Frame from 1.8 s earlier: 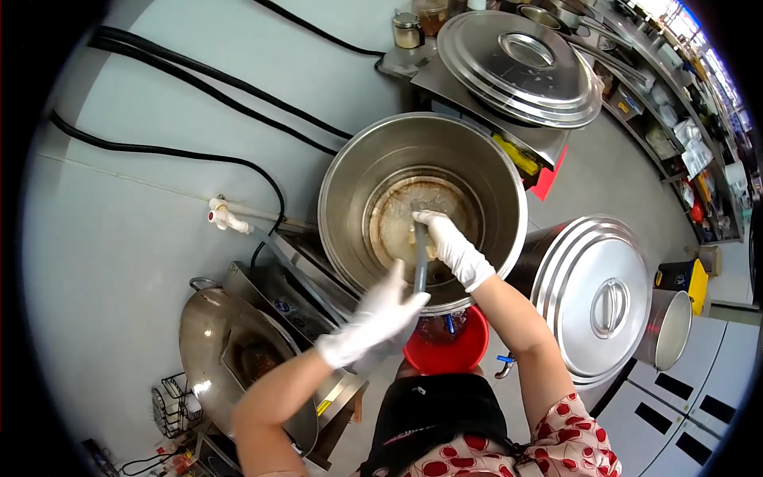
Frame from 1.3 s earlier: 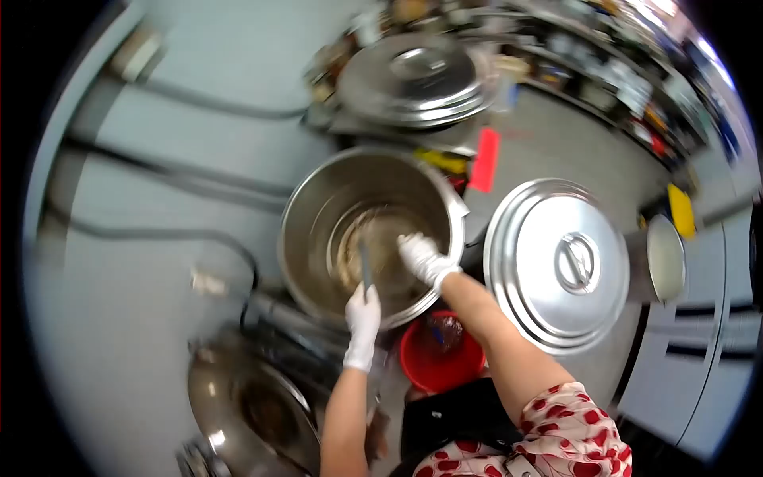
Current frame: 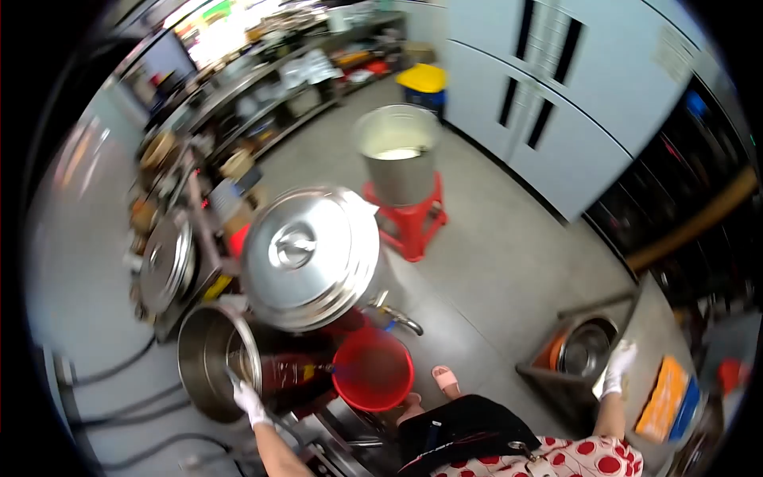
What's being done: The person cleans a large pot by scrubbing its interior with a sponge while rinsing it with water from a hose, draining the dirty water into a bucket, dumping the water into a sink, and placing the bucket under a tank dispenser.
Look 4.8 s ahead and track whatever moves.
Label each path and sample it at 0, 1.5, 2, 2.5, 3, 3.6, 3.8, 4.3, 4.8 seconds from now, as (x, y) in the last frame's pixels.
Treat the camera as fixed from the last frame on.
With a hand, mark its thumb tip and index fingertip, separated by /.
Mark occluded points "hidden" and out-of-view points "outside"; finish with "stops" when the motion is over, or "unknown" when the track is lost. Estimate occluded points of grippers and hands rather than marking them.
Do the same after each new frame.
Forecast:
grey water hose: (232, 376) (269, 445) (273, 442) (270, 443) (274, 445) (271, 443) (266, 437) (261, 413) (259, 411)
large open steel pot: (227, 361) (227, 364) (230, 366) (232, 366) (232, 365) (232, 366) (234, 366) (251, 370) (251, 372)
left hand: (240, 380)/(241, 379) (241, 379)/(233, 381) (245, 381)/(236, 382) stops
right hand: (616, 340)/(621, 336) (250, 364)/(256, 364) (254, 364)/(259, 365) (254, 364)/(260, 365) (259, 364)/(264, 365) (255, 363)/(265, 365) (311, 370)/(320, 367) (407, 362)/(410, 362) (414, 361)/(415, 360)

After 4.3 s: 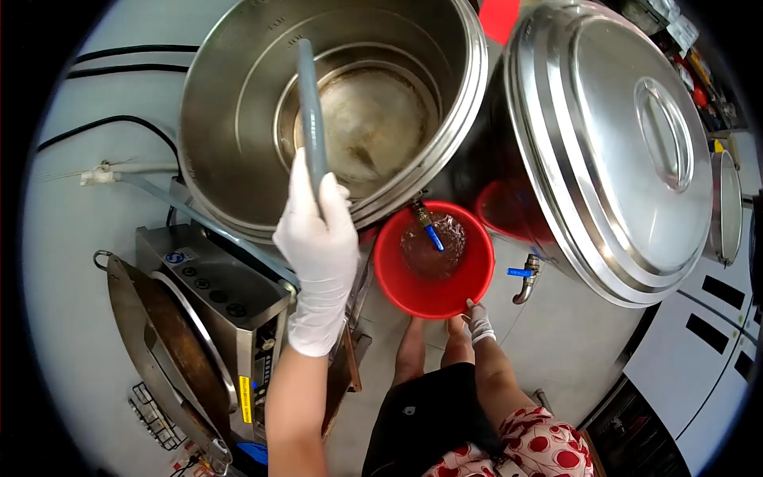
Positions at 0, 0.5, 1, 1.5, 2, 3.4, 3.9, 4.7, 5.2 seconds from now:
grey water hose: (268, 261) (268, 251) (272, 251) (260, 294) (255, 301) (268, 295) (305, 300) (286, 302) (277, 281)
large open steel pot: (334, 117) (346, 123) (350, 117) (301, 104) (286, 97) (275, 91) (279, 100) (262, 108) (256, 100)
red plastic bucket: (434, 260) (438, 266) (447, 275) (420, 293) stops
left hand: (327, 178)/(307, 148) (322, 167)/(303, 140) (325, 169)/(305, 139) (334, 182)/(305, 152) (337, 184)/(308, 155) (349, 183)/(330, 165) (358, 178)/(320, 141) (327, 184)/(293, 159) (350, 176)/(312, 193)
right hand: (469, 297)/(468, 297) (473, 303)/(472, 301) (486, 310)/(486, 313) (438, 161)/(426, 176) (402, 163)/(403, 170) (167, 139)/(176, 115) (83, 192)/(83, 182) (191, 74)/(215, 57) (373, 16)/(371, 32)

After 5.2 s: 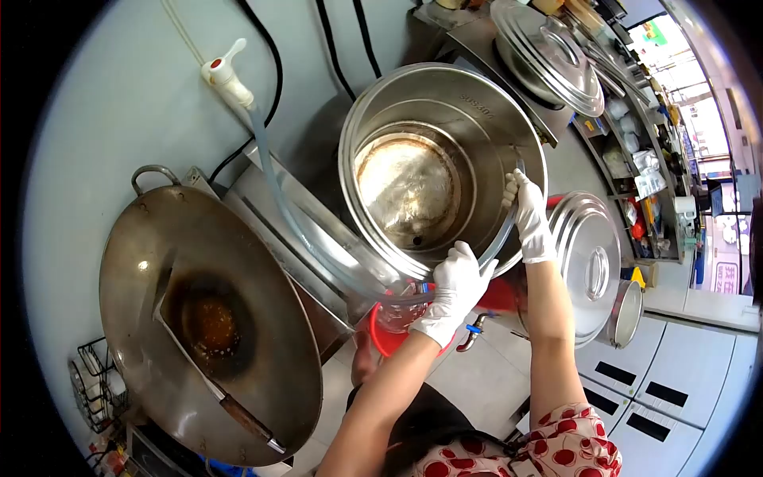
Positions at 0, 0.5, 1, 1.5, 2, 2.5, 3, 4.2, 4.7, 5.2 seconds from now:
grey water hose: (370, 295) (376, 286) (374, 286) (384, 291) (388, 292) (381, 287) (376, 286) (365, 289) (344, 286) (349, 287)
white faucet handle: (228, 56) (228, 56) (228, 56) (228, 56) (228, 56) (228, 56) (228, 56) (228, 56) (229, 63) (221, 73)
left hand: (491, 260)/(461, 257) (495, 263)/(462, 257) (495, 268)/(462, 255) (492, 270)/(463, 247) (494, 271)/(463, 246) (494, 270)/(461, 246) (495, 277)/(468, 258) (479, 269)/(474, 242) (464, 266)/(465, 247) (468, 277)/(475, 256)
right hand: (514, 169)/(506, 176) (482, 133)/(484, 119) (499, 167)/(499, 169) (455, 148)/(448, 133) (449, 161)/(447, 158) (491, 179)/(490, 181) (474, 246)/(461, 248) (459, 141)/(465, 126) (218, 69)/(234, 56) (332, 116)/(331, 103)

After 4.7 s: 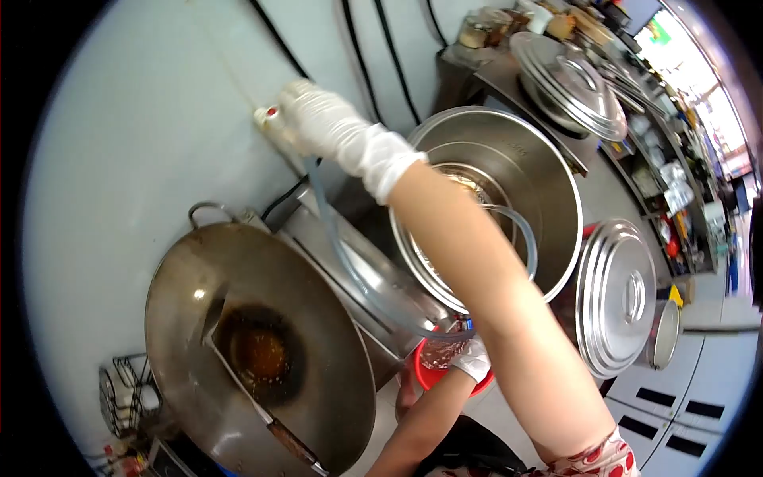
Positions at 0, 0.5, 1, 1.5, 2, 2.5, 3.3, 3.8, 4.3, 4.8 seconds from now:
grey water hose: (393, 322) (398, 323) (412, 327) (418, 329) (415, 327) (418, 326) (423, 385) (349, 306) (340, 311) (326, 305)
large open steel pot: (489, 205) (489, 211) (492, 216) (496, 219) (495, 217) (496, 217) (532, 232) (535, 248) (524, 246) (501, 223)
left hand: (506, 300)/(507, 282) (511, 310)/(516, 290) (519, 301)/(514, 284) (521, 303)/(518, 289) (521, 305)/(517, 288) (527, 305)/(518, 292) (533, 291)/(522, 290) (528, 312)/(523, 299) (527, 314)/(525, 301) (517, 315)/(518, 299)
right hand: (275, 118)/(287, 106) (385, 166)/(382, 153) (531, 243)/(523, 246) (533, 249)/(527, 255) (535, 250)/(530, 257) (537, 252)/(530, 254) (510, 405)/(507, 398) (456, 380)/(451, 382) (449, 377)/(447, 378) (444, 372)/(441, 374)

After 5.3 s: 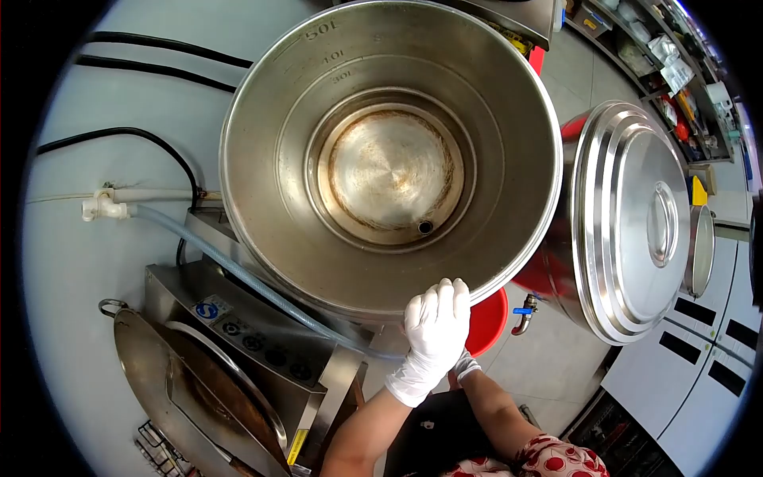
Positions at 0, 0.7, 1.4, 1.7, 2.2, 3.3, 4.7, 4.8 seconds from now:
left hand: (457, 296)/(457, 284) (460, 302)/(460, 291) (463, 304)/(461, 288) (465, 307)/(462, 287) (466, 307)/(462, 287) (468, 306)/(462, 287) (471, 300)/(465, 287) (470, 297)/(466, 284)

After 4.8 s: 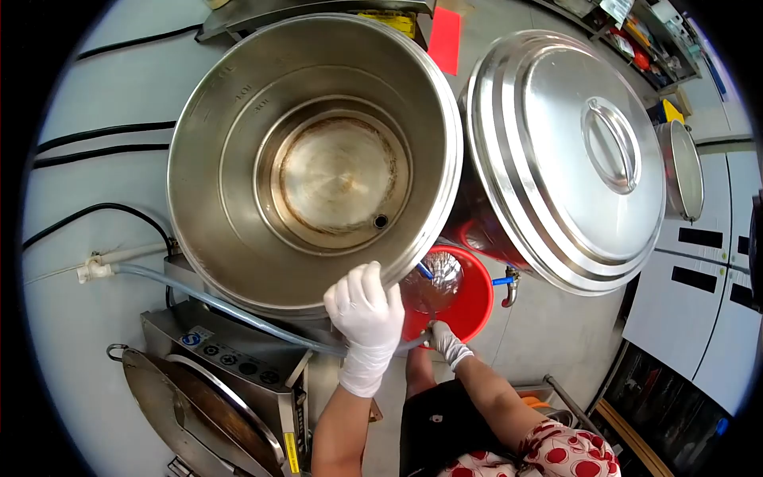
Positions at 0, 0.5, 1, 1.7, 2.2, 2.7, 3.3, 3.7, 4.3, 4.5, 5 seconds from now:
grey water hose: (262, 324) (270, 328) (286, 333) (281, 327) (283, 331) (282, 329) (282, 329) (283, 329) (285, 329) (285, 333) (270, 329)
large open steel pot: (315, 163) (306, 158) (299, 183) stops
blue drain valve handle: (424, 271) (424, 271) (424, 271) (424, 271) (424, 271) (424, 271) (424, 271) (424, 271) (424, 271) (424, 271) (396, 263)
left hand: (391, 277)/(375, 264) (371, 260)/(344, 235) (412, 360)/(417, 365) (382, 340)/(385, 338) (394, 353)/(393, 349) (400, 355)/(401, 351) (401, 351)/(402, 347) (400, 350)/(402, 347) (401, 345)/(402, 341) (399, 347)/(399, 343) (396, 351)/(395, 348)
right hand: (429, 321)/(428, 323) (431, 318)/(428, 321) (436, 313)/(432, 317) (440, 311)/(437, 313) (438, 320)/(435, 322) (438, 318)/(435, 320) (441, 319)/(439, 320) (440, 319)/(439, 321) (437, 314)/(436, 318) (433, 289)/(440, 285) (391, 257)/(391, 264)

